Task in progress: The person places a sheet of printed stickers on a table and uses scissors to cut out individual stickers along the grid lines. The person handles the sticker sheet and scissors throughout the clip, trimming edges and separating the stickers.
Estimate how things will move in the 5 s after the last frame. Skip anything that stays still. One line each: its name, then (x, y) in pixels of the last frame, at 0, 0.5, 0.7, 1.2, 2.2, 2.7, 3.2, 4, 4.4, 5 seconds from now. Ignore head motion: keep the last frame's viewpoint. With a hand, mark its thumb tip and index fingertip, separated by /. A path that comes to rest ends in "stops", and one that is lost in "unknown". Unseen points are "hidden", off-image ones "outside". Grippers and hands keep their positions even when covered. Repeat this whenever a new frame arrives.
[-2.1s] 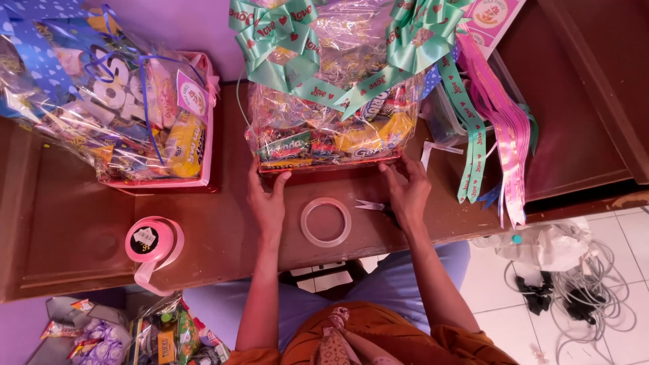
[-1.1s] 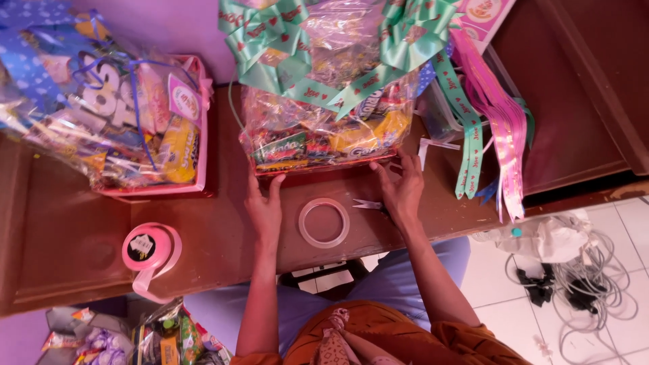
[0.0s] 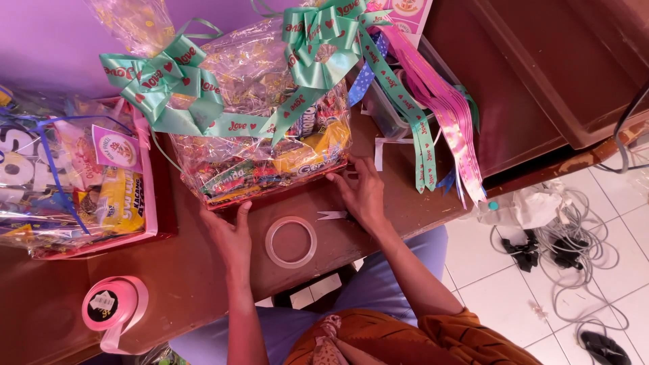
left hand: (251, 202)/(207, 199) (252, 201)/(206, 198) (252, 202)/(207, 199) (252, 201)/(207, 199) (249, 202)/(181, 193) (194, 192)/(173, 172) (173, 187)/(169, 167) (186, 175)/(184, 173) (204, 193)/(174, 181) (253, 195)/(200, 190)
right hand: (326, 176)/(345, 158) (327, 176)/(345, 157) (327, 175)/(345, 157) (325, 175)/(344, 159) (335, 157)/(361, 123) (342, 98)/(337, 77) (361, 69)/(361, 50) (352, 135)/(341, 121) (355, 149)/(352, 129) (349, 144)/(341, 135)

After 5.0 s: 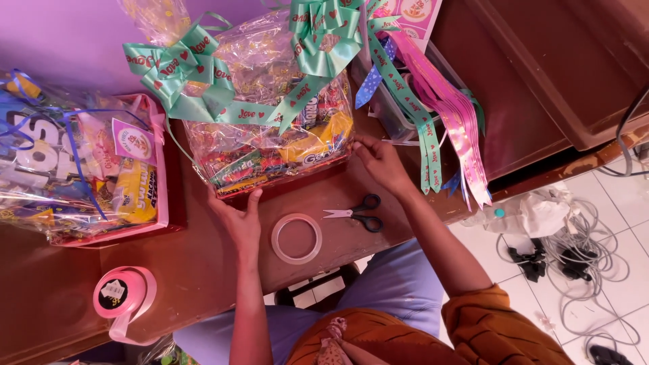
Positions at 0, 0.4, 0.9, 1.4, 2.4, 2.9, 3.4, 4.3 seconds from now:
pink printed sticker sheet: (414, 14) (414, 14) (414, 14) (418, 8) (413, 19) (413, 19) (413, 19) (431, 2)
left hand: (261, 192)/(210, 186) (260, 193)/(212, 185) (257, 192)/(216, 187) (257, 192)/(215, 186) (271, 194)/(214, 195) (287, 169)/(211, 177) (328, 162)/(321, 138) (382, 27)/(371, 4)
right hand: (355, 144)/(347, 135) (353, 140)/(347, 133) (362, 24)/(359, 22) (392, 19)/(399, 33) (361, 75)/(357, 76) (317, 149)/(350, 108) (353, 133)/(353, 110) (386, 25)/(388, 9)

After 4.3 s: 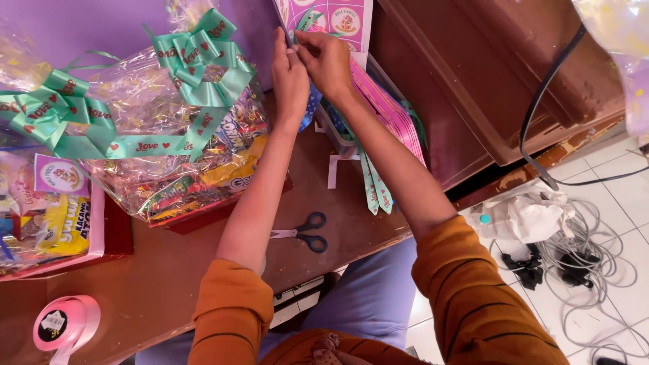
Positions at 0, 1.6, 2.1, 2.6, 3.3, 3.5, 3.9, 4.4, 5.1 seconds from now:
pink printed sticker sheet: (333, 20) (294, 19) (316, 37) (317, 62) (311, 102) (311, 113) (292, 165) (281, 206) (272, 209)
left hand: (290, 49)/(279, 28) (279, 28)/(274, 5) (286, 9)/outside (269, 48)/(277, 46) (247, 123)/(259, 119) (241, 143)/(247, 138) (216, 194)/(221, 178) (216, 235)/(212, 225) (218, 216)/(216, 216)

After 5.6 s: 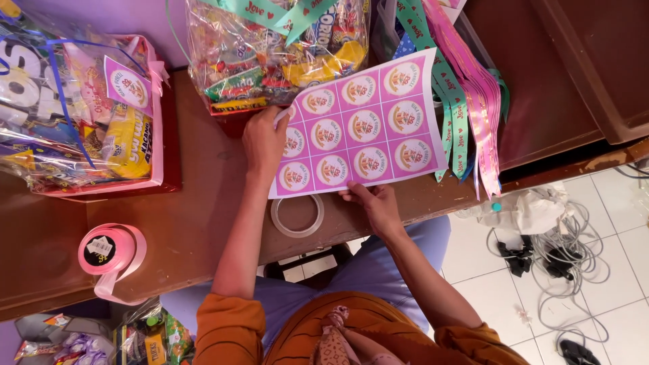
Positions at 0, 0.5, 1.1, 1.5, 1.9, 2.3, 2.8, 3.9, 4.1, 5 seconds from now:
pink printed sticker sheet: (353, 130) (310, 156) (286, 166) (270, 173) (270, 179) stops
roll of clear tape: (297, 213) (297, 213) (302, 221) (347, 196) (377, 147) (362, 146) (364, 141) (369, 142) stops
left hand: (288, 118)/(283, 120) (266, 148)/(245, 124) (297, 171)/(282, 152) (282, 181)/(266, 155) (285, 185)/(283, 159) (358, 160)/(360, 151) (359, 157)/(359, 151) (360, 163)/(368, 158) (358, 163)/(365, 160) (354, 161)/(362, 158)
right hand: (348, 184)/(349, 185) (319, 203)/(319, 204) (316, 232)/(310, 228) (360, 216)/(355, 208) (383, 165)/(381, 156) (366, 158)/(370, 143) (378, 161)/(387, 143) (398, 149)/(396, 147) (399, 150)/(397, 147) (412, 165)/(408, 145)

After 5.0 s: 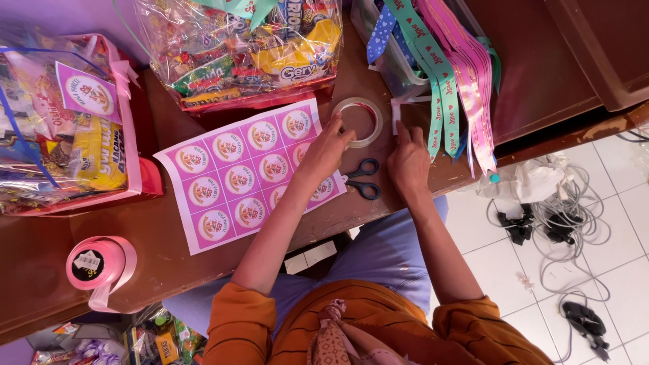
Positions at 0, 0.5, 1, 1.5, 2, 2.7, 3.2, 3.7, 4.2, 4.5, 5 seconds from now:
black-handled scissors: (353, 178) (354, 178) (353, 171) (360, 168) (351, 173) (350, 173) (346, 189) (358, 200) (355, 179) (355, 157) (348, 177)
left hand: (341, 147)/(350, 143) (345, 148)/(355, 132) (312, 177)/(300, 149) (309, 181)/(294, 153) (310, 184)/(293, 150) (333, 207)/(316, 168) (335, 211)/(320, 164) (327, 202)/(318, 164) (324, 204)/(305, 158) (324, 202)/(320, 172) (327, 226)/(319, 183)
right hand: (402, 147)/(396, 125) (372, 182)/(360, 167) (361, 195)/(363, 168) (366, 186)/(372, 168) (359, 190)/(358, 173) (346, 191)/(350, 177) (351, 206)/(349, 184) (354, 203)/(353, 189) (344, 196)/(353, 185) (340, 173)/(350, 165) (333, 186)/(340, 168)

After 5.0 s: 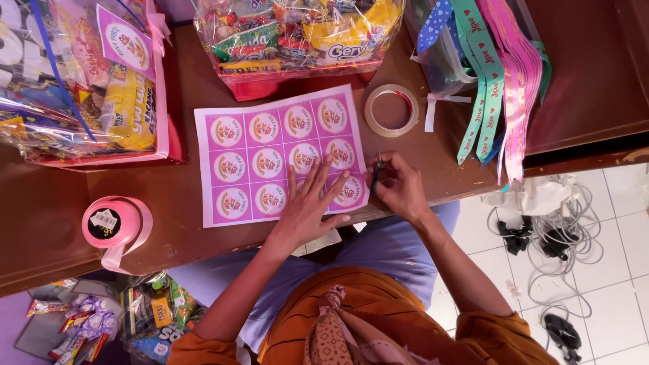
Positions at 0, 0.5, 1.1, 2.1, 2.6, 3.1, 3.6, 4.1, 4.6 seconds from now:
pink printed sticker sheet: (284, 158) (281, 137) stops
black-handled scissors: (378, 170) (375, 142) (380, 195) (367, 193) stops
left hand: (350, 217)/(350, 173) (335, 182)/(326, 147) (336, 170)/(322, 135) (335, 170)/(321, 136) (327, 166)/(322, 137) (324, 165)/(321, 137) stops
right hand: (362, 177)/(371, 160) (364, 154)/(376, 142) (369, 204)/(372, 214) (356, 200)/(358, 213) (353, 198)/(360, 213) (355, 200)/(363, 213) stops

